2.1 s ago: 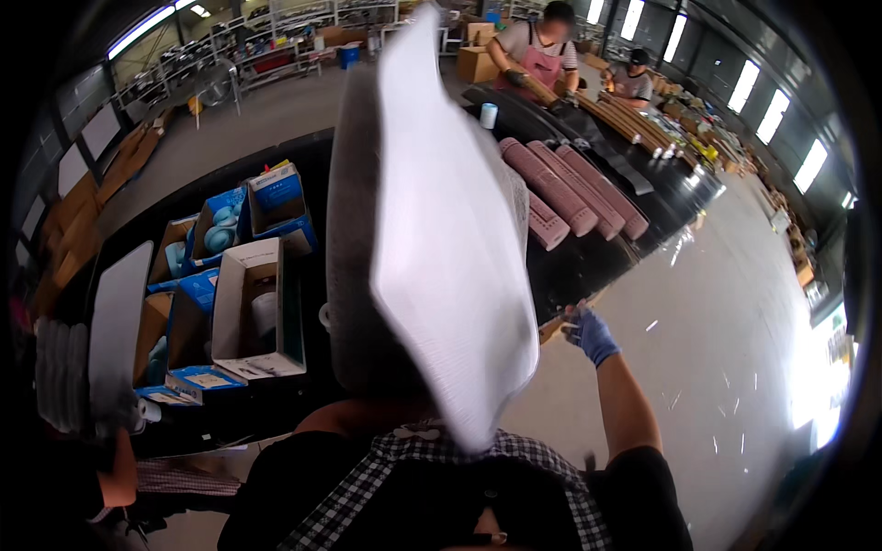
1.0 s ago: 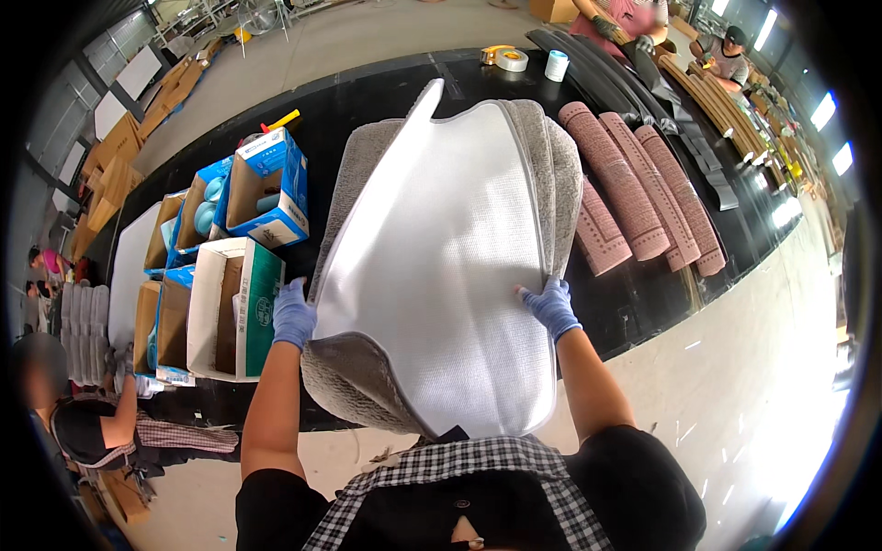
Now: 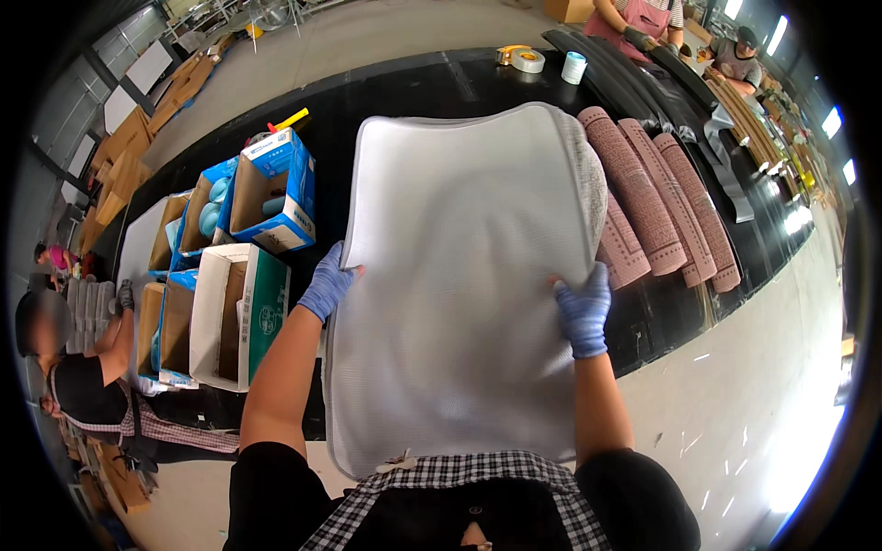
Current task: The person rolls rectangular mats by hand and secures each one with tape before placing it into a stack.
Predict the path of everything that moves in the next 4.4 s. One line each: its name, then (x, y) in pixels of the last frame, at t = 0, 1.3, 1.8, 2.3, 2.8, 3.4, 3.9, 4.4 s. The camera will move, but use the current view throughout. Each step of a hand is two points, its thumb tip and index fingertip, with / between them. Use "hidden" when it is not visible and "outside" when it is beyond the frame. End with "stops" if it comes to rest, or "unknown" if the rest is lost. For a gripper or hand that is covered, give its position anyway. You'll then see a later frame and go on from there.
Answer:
gray plush mat with white backing: (462, 289) (433, 265) (433, 230) (428, 214) (425, 203) (417, 167) (432, 243) (437, 285)
stack of gray plush mats: (586, 186) (514, 120) (512, 112) (493, 90) (498, 91) (490, 79) (490, 79) hidden
left hand: (361, 270)/(349, 243) (339, 259)/(308, 239) (442, 367)/(428, 326) (448, 367)/(438, 329) (455, 317)/(441, 280) (417, 306)/(418, 284) (416, 401)/(419, 394) (420, 405)/(411, 404)
right hand: (554, 282)/(579, 261) (498, 208)/(516, 206) (514, 121)/(521, 115) (496, 118)/(501, 108) (501, 131)/(484, 138) (493, 281)/(479, 253) (514, 375)/(500, 368) (511, 390)/(518, 377)

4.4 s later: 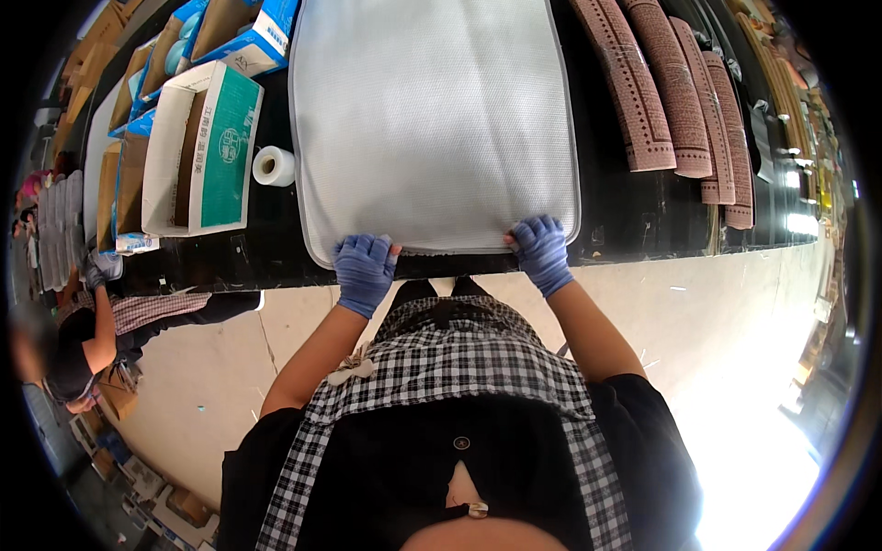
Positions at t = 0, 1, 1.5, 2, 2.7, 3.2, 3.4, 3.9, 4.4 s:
gray plush mat with white backing: (434, 110) (431, 122) (428, 118) (424, 114) (420, 99) (417, 91) (420, 101) (428, 99) (427, 94)
left hand: (396, 248)/(387, 245) (430, 262)/(428, 242) (425, 241)/(418, 236) (346, 259)/(345, 252) (331, 241)/(329, 234) (391, 247)/(391, 229) (389, 247)/(392, 233) (362, 245)/(359, 236) (363, 226)/(352, 227)
right hand: (502, 245)/(511, 231) (477, 246)/(468, 232) (464, 237)/(471, 223) (461, 231)/(475, 220) (464, 229)/(476, 220) (463, 228)/(474, 220) (463, 230)/(476, 221) (488, 235)/(487, 221) (518, 200)/(538, 202)

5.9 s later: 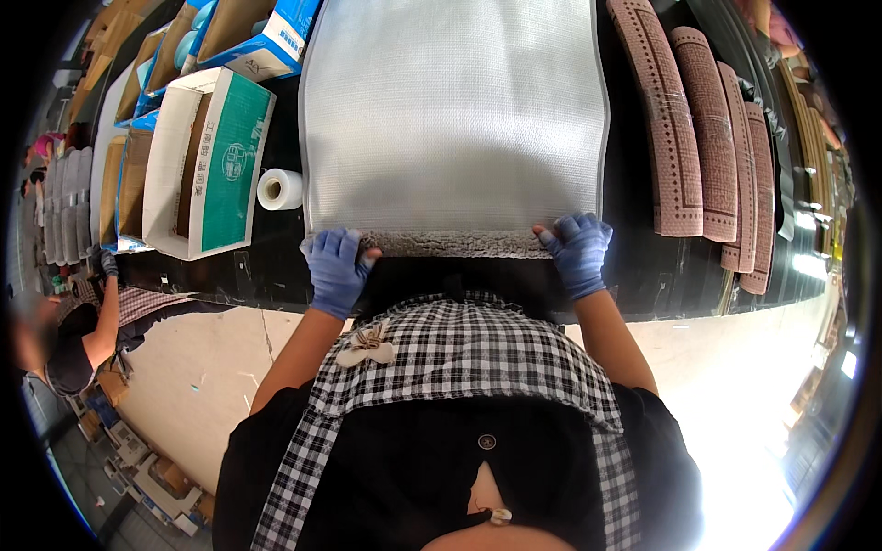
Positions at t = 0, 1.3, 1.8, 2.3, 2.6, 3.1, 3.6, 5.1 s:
gray plush mat with white backing: (455, 117) (465, 85) (441, 60) (464, 135) (477, 133) (450, 108) (450, 120) (473, 239)
left hand: (370, 248)/(358, 235) (384, 147)/(362, 143) (427, 159)/(408, 151) (427, 267)/(416, 246) (439, 261)/(430, 233) (453, 210)/(439, 181) (448, 216)/(440, 180) (446, 285)/(448, 237)
right hand: (537, 233)/(557, 233) (510, 167)/(539, 155) (498, 169)/(521, 139) (489, 283)/(519, 260) (498, 237)/(520, 228) (497, 184)/(513, 164) (496, 213)/(502, 183) (485, 283)/(490, 245)

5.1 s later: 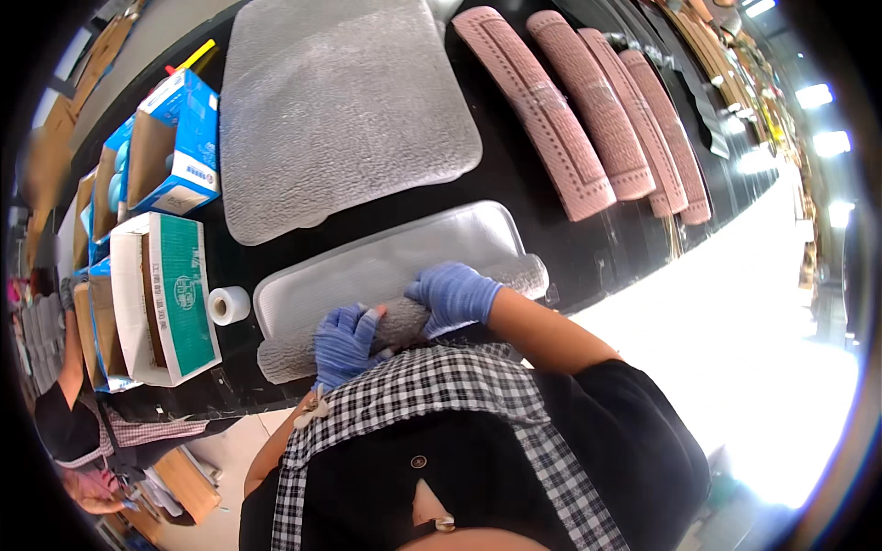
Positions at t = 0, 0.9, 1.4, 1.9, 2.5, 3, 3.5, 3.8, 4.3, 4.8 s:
gray plush mat with white backing: (400, 296) (354, 300) (372, 301) (374, 304) (374, 305) (374, 298) (373, 295) (368, 281) (367, 273) (363, 266)
roll of clear wrapping tape: (229, 306) (229, 305) (334, 287) (363, 282) (362, 342) (373, 352) (369, 348) (369, 348) (381, 322) (353, 335)
left hand: (392, 344)/(376, 303) (235, 327)/(221, 309) (338, 315)/(329, 285) (382, 305)/(374, 285) (365, 368)/(368, 340) (378, 372)/(375, 346) (369, 297)/(347, 283) (343, 265)/(322, 250) (383, 325)/(400, 323) (355, 336)/(362, 334)
right hand: (425, 331)/(419, 296) (408, 311)/(387, 267) (393, 326)/(376, 262) (385, 271)/(380, 257) (370, 274)/(368, 266) (371, 265)/(364, 260) (377, 267)/(367, 247) (398, 282)/(374, 251) (404, 283)/(378, 240) (402, 278)/(379, 228)

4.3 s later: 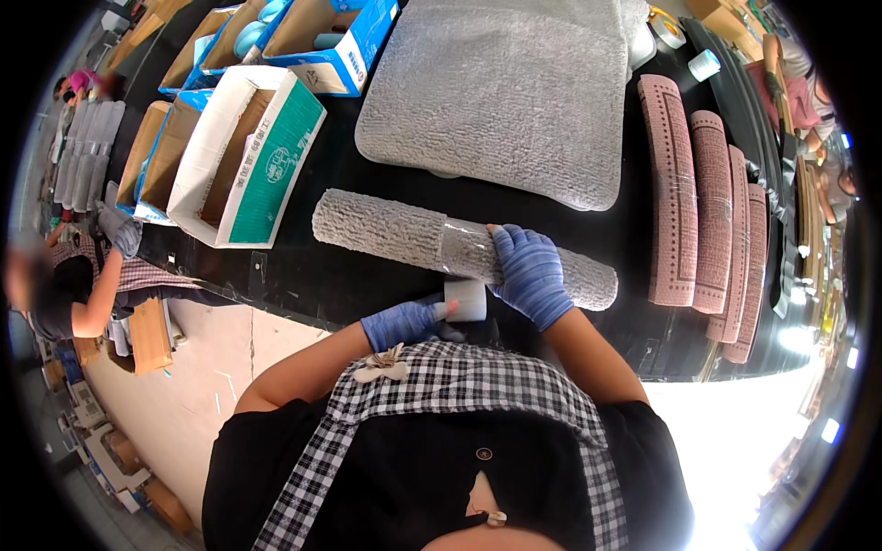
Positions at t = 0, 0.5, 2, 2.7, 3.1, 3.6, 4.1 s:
gray plush mat with white backing: (464, 248) (463, 239) (471, 266) (505, 251) (504, 255) (511, 256) (534, 221)
roll of clear wrapping tape: (464, 300) (429, 298) (447, 307) (476, 286) (475, 291) (484, 294) (507, 273)
left hand: (459, 303)/(466, 308) (425, 298)/(424, 299) (455, 318)/(452, 292) (474, 304)/(472, 290) (476, 309)/(474, 284) (488, 312)/(483, 297) (502, 276)/(513, 264)
right hand: (494, 276)/(495, 226) (495, 270)/(497, 215) (486, 281)/(491, 248) (519, 253)/(528, 223) (523, 258)/(535, 220) (537, 266)/(552, 225) (515, 251)/(554, 198)

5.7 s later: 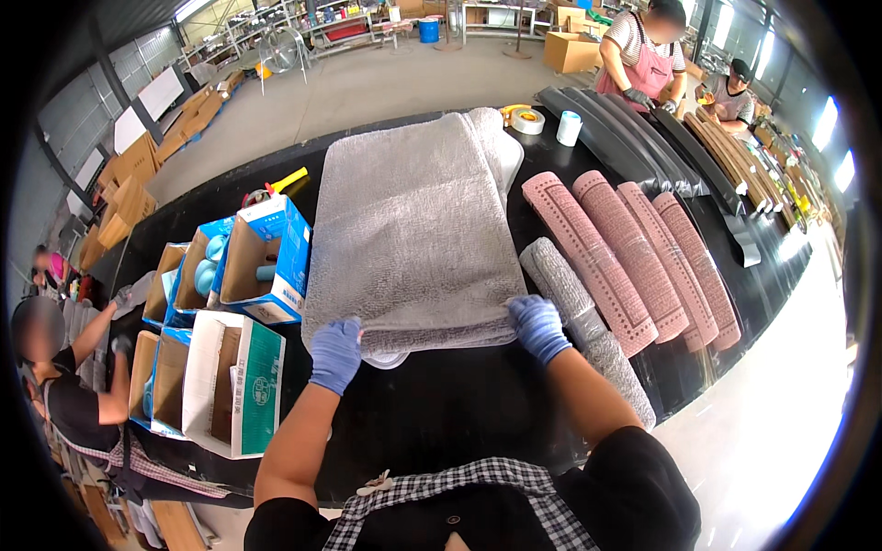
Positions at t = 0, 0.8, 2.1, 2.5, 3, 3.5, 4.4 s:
gray plush mat with white backing: (411, 227) (411, 278) (409, 353) (412, 369) (413, 385) (412, 394) (419, 377)

